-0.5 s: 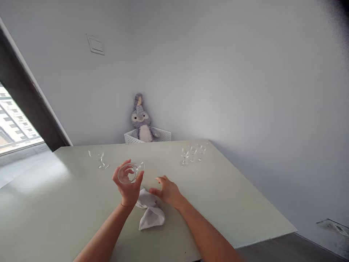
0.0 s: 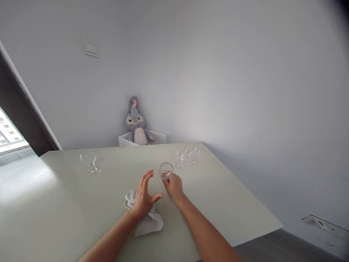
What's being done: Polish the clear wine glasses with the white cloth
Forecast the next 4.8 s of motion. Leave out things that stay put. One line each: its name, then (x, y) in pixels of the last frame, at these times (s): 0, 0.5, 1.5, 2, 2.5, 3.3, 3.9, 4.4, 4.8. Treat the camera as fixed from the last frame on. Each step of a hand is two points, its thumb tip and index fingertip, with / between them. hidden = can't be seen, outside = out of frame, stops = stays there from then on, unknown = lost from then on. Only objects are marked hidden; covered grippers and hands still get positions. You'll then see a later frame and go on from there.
white cloth: (147, 218) (147, 218) (137, 211) (140, 205) (160, 192) (157, 198) (160, 193) (159, 189) (165, 195)
clear wine glass: (167, 173) (196, 164) (193, 162) stops
clear wine glass: (91, 162) (91, 162) (91, 162) (101, 164) (137, 173) (153, 182) (155, 187) (155, 180) (163, 184)
left hand: (163, 195)/(154, 174) (158, 186)/(159, 186) (99, 166)/(81, 170) (108, 158)/(101, 159) (141, 176)/(133, 167) (151, 186)/(156, 174) (158, 196)/(157, 187) (151, 184)/(152, 177) (159, 190)/(159, 181)
right hand: (164, 176)/(162, 176) (192, 169)/(191, 170) (141, 213)/(139, 196) (147, 206)/(144, 191) (168, 173)/(165, 178) (156, 184)/(154, 187) (157, 196)/(156, 193) (169, 177)/(161, 183) (167, 190)/(167, 192)

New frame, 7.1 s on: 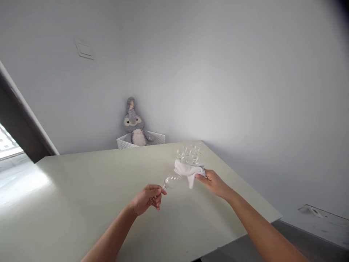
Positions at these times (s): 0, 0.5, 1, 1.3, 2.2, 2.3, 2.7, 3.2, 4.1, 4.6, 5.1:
white cloth: (189, 172) (167, 175) (156, 181) (158, 206) (165, 194) (165, 195) (159, 211) (163, 212) (164, 209) (163, 186) (170, 192)
clear wine glass: (168, 184) (166, 186) (163, 175) (155, 185) (159, 187) (157, 186) (128, 176) (172, 176) (189, 165) (187, 162) (187, 162)
left hand: (162, 189)/(165, 195) (164, 192)/(164, 199) (158, 186)/(159, 190) (155, 180)/(158, 175) (166, 192)/(158, 179) (165, 192)/(157, 180) (138, 176)/(123, 171) (171, 198)/(162, 177) (159, 198)/(160, 194) (147, 184)/(148, 184) (168, 192)/(171, 185)
right hand: (196, 174)/(193, 181) (170, 171)/(167, 174) (160, 182)/(156, 181) (161, 189)/(159, 194) (168, 177)/(161, 183) (169, 176)/(162, 184) (159, 190)/(161, 200) (170, 178)/(168, 176) (186, 174)/(189, 175) (176, 179)/(172, 179) (190, 171)/(186, 165)

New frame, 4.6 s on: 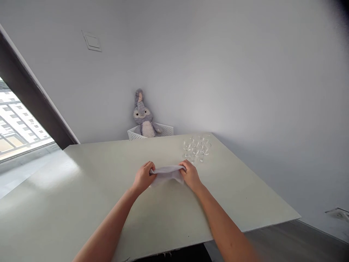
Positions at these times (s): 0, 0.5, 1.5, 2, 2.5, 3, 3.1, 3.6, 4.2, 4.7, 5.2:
white cloth: (167, 175) (174, 181) (70, 175) (96, 186) (193, 207) (221, 189) stops
clear wine glass: (194, 154) (194, 154) (194, 154) (194, 154) (194, 154) (194, 154) (194, 154) (186, 158) (176, 157) (121, 159) (92, 160)
clear wine glass: (187, 148) (187, 148) (187, 148) (187, 148) (187, 148) (187, 148) (187, 148) (187, 148) (185, 149) (152, 155) (128, 158)
left hand: (153, 172)/(154, 173) (173, 181)/(176, 175) (91, 170)/(86, 167) (118, 187)/(113, 177) (178, 217)/(177, 221) unknown
right hand: (182, 169)/(178, 169) (196, 163)/(192, 157) (190, 166)/(186, 165) (186, 167)/(182, 166) (180, 193)/(177, 194) (210, 172)/(208, 171) (208, 170)/(205, 167) (187, 168)/(184, 161) (181, 156)/(181, 151) (152, 166)/(151, 162) (133, 170)/(133, 160)

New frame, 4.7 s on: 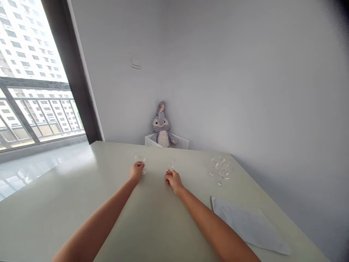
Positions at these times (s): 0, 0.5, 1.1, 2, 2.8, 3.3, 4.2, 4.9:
clear wine glass: (224, 174) (224, 174) (224, 174) (183, 177) (132, 174) (114, 165) (110, 163) (110, 163)
clear wine glass: (140, 163) (116, 158) stops
clear wine glass: (170, 165) (148, 163) (141, 162) (130, 159) stops
clear wine glass: (214, 167) (214, 167) (214, 167) (214, 167) (203, 166) (162, 171) (120, 163) (120, 163)
clear wine glass: (228, 170) (228, 170) (228, 170) (228, 170) (228, 170) (228, 170) (228, 170) (128, 165)
clear wine glass: (221, 164) (221, 164) (221, 164) (221, 164) (221, 164) (221, 164) (221, 164) (201, 170)
left hand: (144, 164)/(144, 164) (131, 171)/(127, 166) (145, 165)/(145, 165) (157, 186)/(154, 177) (137, 174)/(136, 173) (118, 173)/(114, 169) (144, 178)/(145, 174) (133, 172)/(135, 170)
right hand: (167, 176)/(166, 172) (149, 176)/(150, 166) (222, 187)/(226, 183) (188, 187)/(187, 176) (197, 171)/(198, 170) (160, 179)/(159, 177) (224, 177)/(228, 175) (199, 175)/(199, 172)

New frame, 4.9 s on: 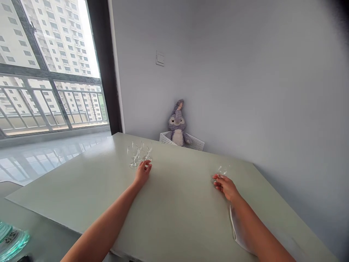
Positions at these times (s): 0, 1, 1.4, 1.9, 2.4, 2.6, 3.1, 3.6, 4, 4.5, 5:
white cloth: (262, 239) (262, 239) (254, 233) (205, 209) (176, 170) (187, 162) (239, 171) (277, 216) (225, 243) (201, 183) (288, 248)
clear wine glass: (220, 175) (139, 166) stops
left hand: (151, 165)/(152, 163) (182, 211)/(178, 212) (183, 208)/(182, 210) (181, 199)/(177, 204) (163, 173)/(163, 174) (161, 173)/(161, 173) (161, 173)/(161, 173) (163, 174)/(159, 169) (165, 175)/(160, 169) (164, 175)/(161, 170) (168, 177)/(165, 172)
right hand: (215, 179)/(216, 176) (150, 176)/(147, 170) (244, 212)/(246, 219) (194, 210)/(199, 195) (167, 171)/(172, 163) (180, 162)/(185, 156) (229, 168)/(234, 164) (260, 208)/(263, 199) (212, 254)/(212, 218) (190, 186)/(194, 175) (265, 232)/(271, 222)

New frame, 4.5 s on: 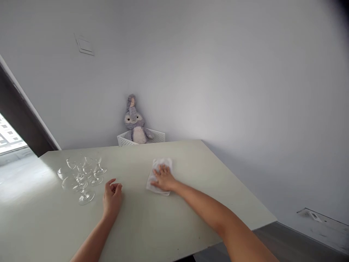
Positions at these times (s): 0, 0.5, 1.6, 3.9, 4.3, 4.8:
white cloth: (160, 176) (222, 194) (122, 172) (171, 175) (161, 180) (141, 191)
clear wine glass: (79, 188) (79, 188) (79, 188) (128, 171) (132, 171) (139, 175)
left hand: (121, 185)/(117, 180) (124, 186)/(122, 181) (134, 194)/(139, 198) (131, 174)/(125, 169) (135, 174)/(125, 166) (143, 180)/(141, 168)
right hand: (151, 183)/(155, 170) (211, 191)/(214, 181) (114, 179)/(121, 166) (164, 171)/(171, 166) unknown

